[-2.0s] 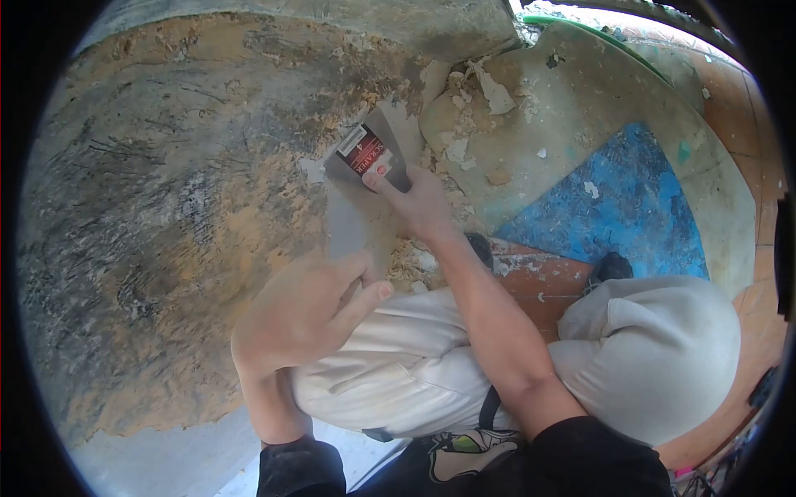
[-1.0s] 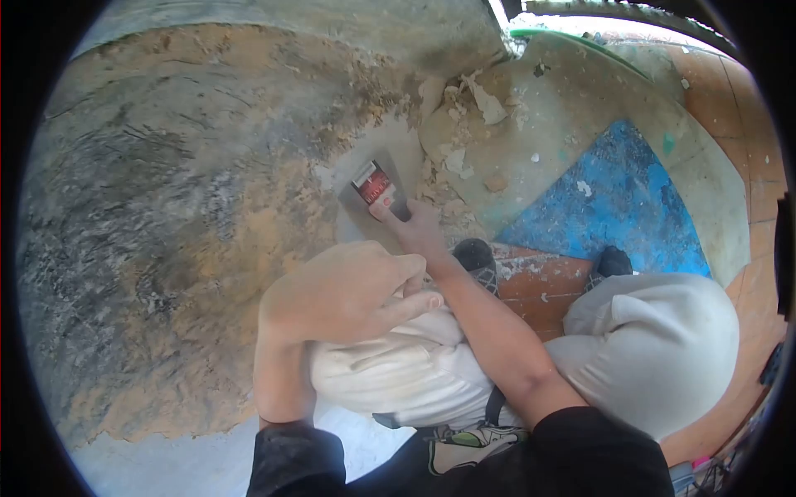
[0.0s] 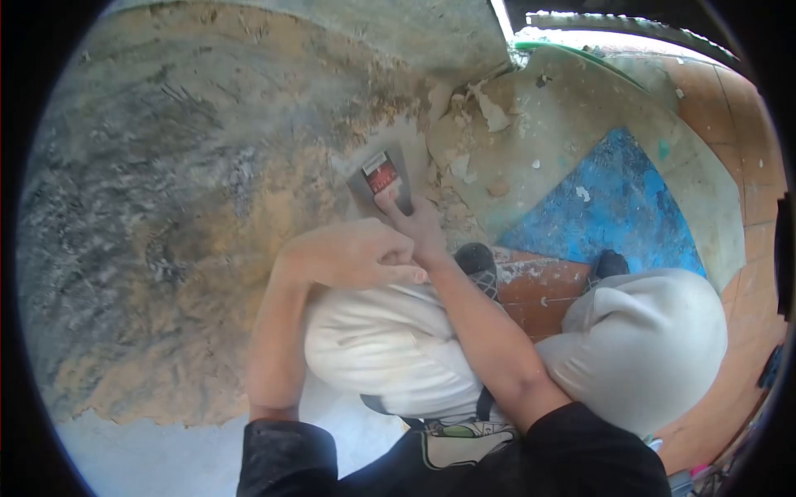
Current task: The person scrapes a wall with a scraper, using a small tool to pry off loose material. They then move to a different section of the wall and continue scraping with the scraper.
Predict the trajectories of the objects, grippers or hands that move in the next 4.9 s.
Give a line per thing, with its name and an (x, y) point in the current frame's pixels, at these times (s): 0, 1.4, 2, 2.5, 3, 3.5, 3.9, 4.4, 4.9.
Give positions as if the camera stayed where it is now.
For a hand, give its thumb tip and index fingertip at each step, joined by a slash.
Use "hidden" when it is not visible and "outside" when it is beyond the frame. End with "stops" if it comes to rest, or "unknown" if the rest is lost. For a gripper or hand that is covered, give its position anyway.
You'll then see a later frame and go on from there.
metal scraper with red label and yellow handle: (392, 196) (392, 194) (390, 188) (387, 184) (370, 168) (389, 175) (398, 187) (396, 189) (420, 214)
left hand: (424, 272)/(384, 263) (423, 288)/(387, 276) (425, 284)/(389, 273) (421, 288)/(385, 277) (420, 295)/(387, 284) (423, 285)/(388, 270) (426, 282)/(391, 269) (421, 266)/(391, 259) (386, 218)/(376, 231)
right hand: (375, 195)/(384, 198) (380, 189)/(392, 201) (374, 184)/(387, 198) (369, 183)/(382, 201) (359, 186)/(377, 194) (378, 179)/(395, 192) (384, 182)/(397, 190) (382, 192)/(389, 201) (417, 230)/(414, 209)

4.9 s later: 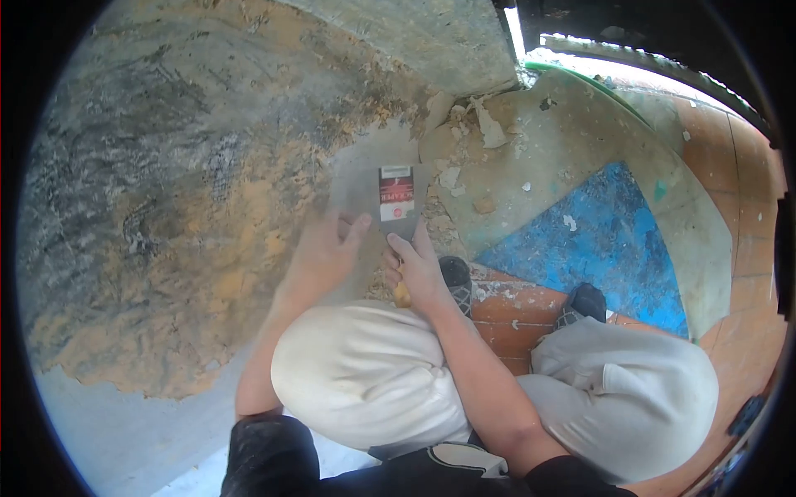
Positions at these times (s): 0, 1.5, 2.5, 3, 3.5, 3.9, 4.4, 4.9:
metal scraper with red label and yellow handle: (398, 221) (363, 176) (667, 204) (625, 130) (582, 128) (541, 128) (386, 247) (318, 240)
left hand: (363, 221)/(352, 232) (339, 162)/(359, 171) (704, 213)/(706, 178) (654, 106)/(653, 60) (670, 90)/(673, 17) (540, 199)/(565, 163) (426, 279)/(420, 234) (356, 237)/(351, 240)
right hand: (392, 237)/(393, 216) (366, 186)/(376, 187) (561, 174)/(569, 154) (595, 118)/(600, 105) (563, 43)/(554, 42) (555, 159)/(542, 170) (400, 269)/(401, 271) (336, 267)/(328, 267)

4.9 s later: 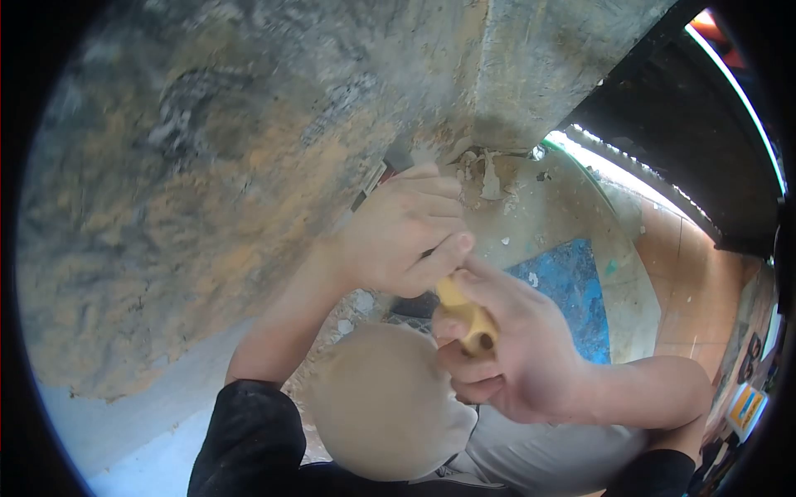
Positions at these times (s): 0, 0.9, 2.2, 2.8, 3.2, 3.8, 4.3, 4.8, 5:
metal scraper with red label and yellow handle: (420, 242) (438, 234) (460, 196) (466, 173) (497, 167) (435, 180) (407, 198) (404, 193) (401, 199)
left hand: (466, 251)/(439, 251) (454, 219)/(427, 221) (481, 203)/(473, 197) (443, 188)/(464, 167) outside (250, 30)/(558, 32) unknown
right hand: (465, 277)/(443, 275) (419, 278)/(411, 280) (505, 220)/(497, 202) (522, 192)/(507, 185) (546, 175)/(538, 172) (479, 175)/(474, 179) (463, 193)/(453, 197) (452, 202)/(447, 207) (445, 211)/(441, 217)

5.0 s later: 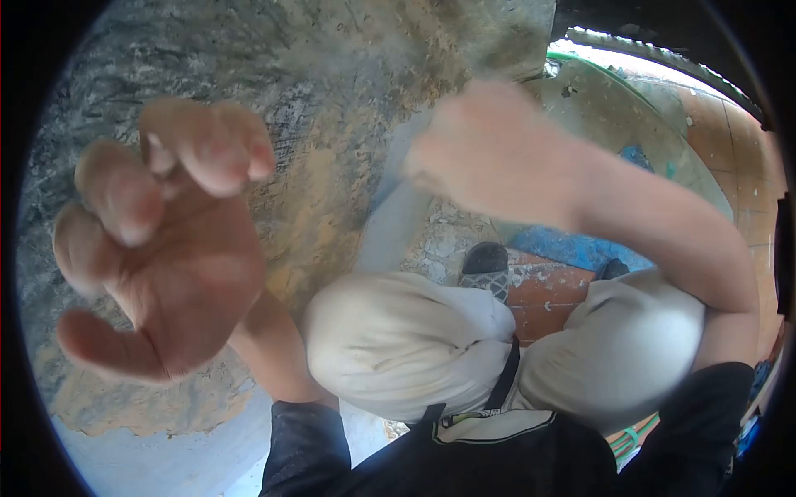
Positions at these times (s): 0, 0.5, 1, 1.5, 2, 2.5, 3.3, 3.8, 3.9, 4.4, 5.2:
metal scraper with red label and yellow handle: (398, 174) (408, 201) (435, 188) (473, 172) (524, 151) (69, 369) (64, 359) (50, 354) hidden hidden hidden
left hand: (91, 372)/(102, 318) (92, 368)/(140, 318) (243, 51)/(373, 11) unknown
right hand: (446, 170)/(448, 176) (447, 184)/(452, 184) (542, 129)/(538, 130) (643, 175)/(631, 158) (672, 201)/(644, 172) (133, 363)/(170, 408) (117, 391)/(164, 419) (78, 355)/(115, 405) (67, 398)/(133, 468) (79, 418)/(115, 464) unknown

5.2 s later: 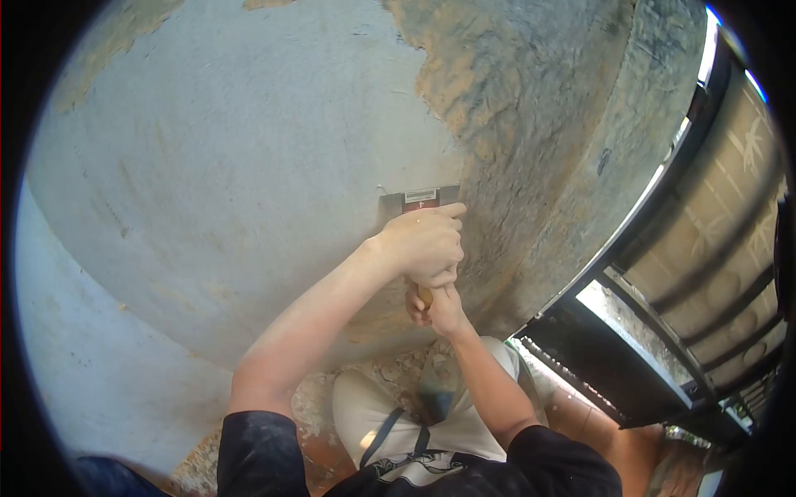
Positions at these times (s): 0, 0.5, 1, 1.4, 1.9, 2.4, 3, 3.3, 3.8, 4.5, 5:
metal scraper with red label and yellow handle: (423, 239) (476, 257) (476, 251) (473, 250) (479, 249) (481, 246) (491, 242) (495, 240) (494, 235) (497, 229) (501, 218)
left hand: (453, 270)/(432, 259) (510, 287)/(487, 275) (508, 275)/(488, 267) (510, 274)/(484, 262) (515, 275)/(491, 261) (524, 273)/(495, 258) (530, 264)/(503, 251) (534, 263)/(505, 249) (536, 258)/(506, 246) (540, 258)/(508, 245) (547, 244)/(513, 229)
right hand: (432, 265)/(418, 294) (481, 286)/(475, 312) (479, 275)/(475, 302) (473, 272)/(475, 298) (483, 275)/(478, 297) (481, 287)/(479, 283) (487, 279)/(484, 278) (494, 271)/(489, 273) (491, 264)/(490, 272) (495, 264)/(490, 275) (501, 252)/(496, 257)

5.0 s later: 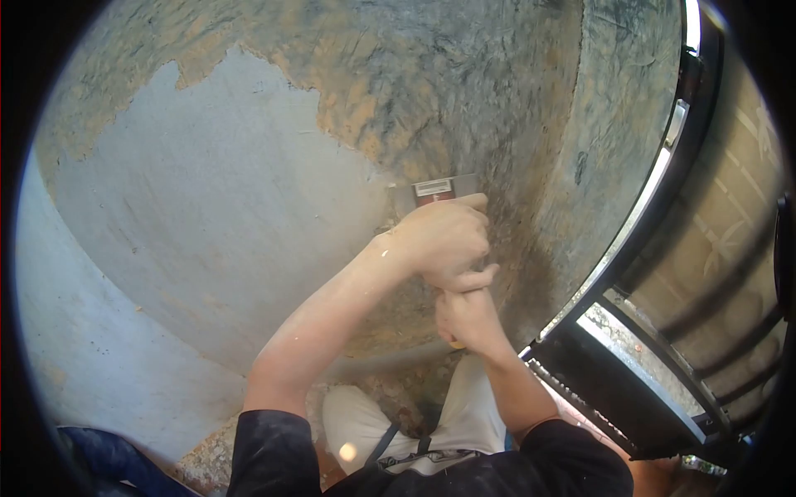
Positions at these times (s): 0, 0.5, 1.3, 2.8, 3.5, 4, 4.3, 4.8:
metal scraper with red label and yellow handle: (443, 242) (435, 222) (423, 210) (435, 248) (435, 241) (433, 240) (437, 237) (433, 258)
left hand: (492, 271)/(458, 254) (488, 254)/(451, 236) (483, 237)/(449, 231) (485, 263)/(455, 262) (487, 259)/(456, 258) (479, 261)/(451, 255) (486, 261)/(458, 258) (474, 276)/(449, 272)
right hand: (445, 278)/(440, 283) (447, 260)/(437, 272) (432, 254)/(423, 242) (465, 291)/(459, 302) (467, 281)/(458, 295) (460, 286)/(447, 290) (468, 289)/(451, 276) (455, 298)/(442, 290)

